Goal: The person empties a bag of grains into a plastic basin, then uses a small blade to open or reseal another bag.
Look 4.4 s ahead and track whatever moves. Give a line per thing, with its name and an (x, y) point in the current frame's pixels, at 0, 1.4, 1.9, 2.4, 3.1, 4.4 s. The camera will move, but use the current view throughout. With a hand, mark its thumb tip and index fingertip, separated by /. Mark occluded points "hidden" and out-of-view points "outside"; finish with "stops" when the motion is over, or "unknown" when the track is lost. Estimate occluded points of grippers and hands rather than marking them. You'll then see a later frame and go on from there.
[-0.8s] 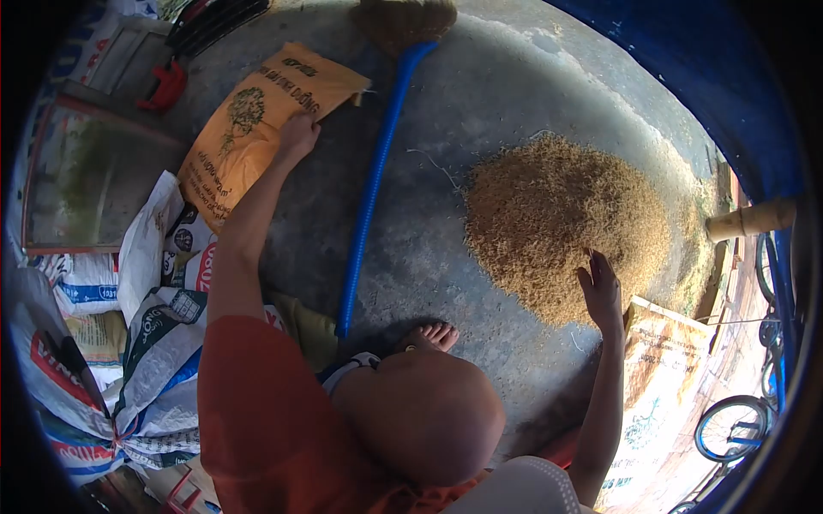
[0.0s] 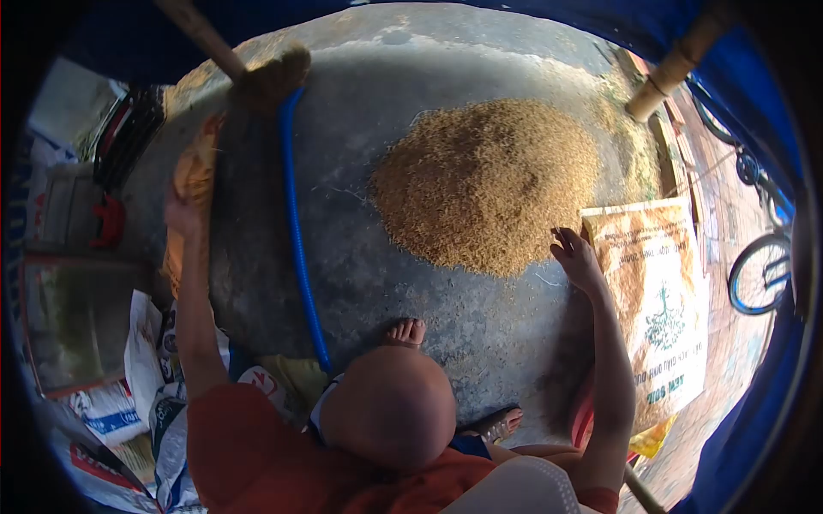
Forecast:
orange printed soil bag: (193, 193) (491, 203) (499, 210) (487, 193) (508, 207) (469, 196)
small red-handled thread snips: (558, 236) (594, 317) (555, 419) (582, 416) hidden (573, 381)
left hand: (186, 188)/(174, 180) (505, 267)/(515, 237) (501, 266)/(513, 239) (505, 256)/(510, 229) (559, 222)/(577, 214) (553, 256)/(551, 263)
right hand: (553, 245)/(559, 230) (578, 325)/(584, 321) (546, 417)/(546, 421) (591, 282)/(570, 281) (552, 416)/(549, 417) (555, 380)/(558, 382)

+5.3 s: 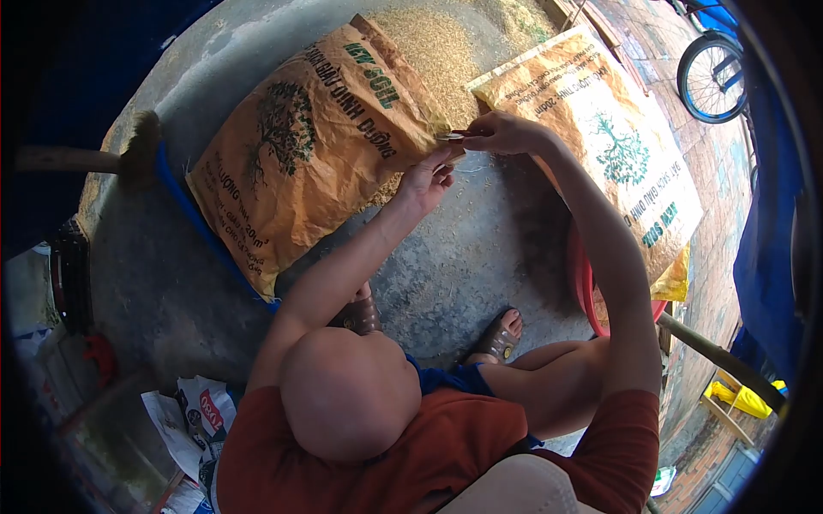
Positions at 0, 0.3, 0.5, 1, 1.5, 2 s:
small red-handled thread snips: (463, 134) (461, 132) (460, 133) (458, 135) (464, 135) (473, 154)
left hand: (446, 148)/(446, 147) (444, 149)/(443, 148) (445, 150)/(442, 149) (445, 151)/(444, 148) (439, 158)/(439, 159) (433, 164)/(437, 162)
right hand: (465, 145)/(471, 138) (462, 142)/(464, 136) (461, 141)/(463, 140) (456, 147)/(461, 148) (466, 148)/(469, 143) (472, 166)/(486, 172)

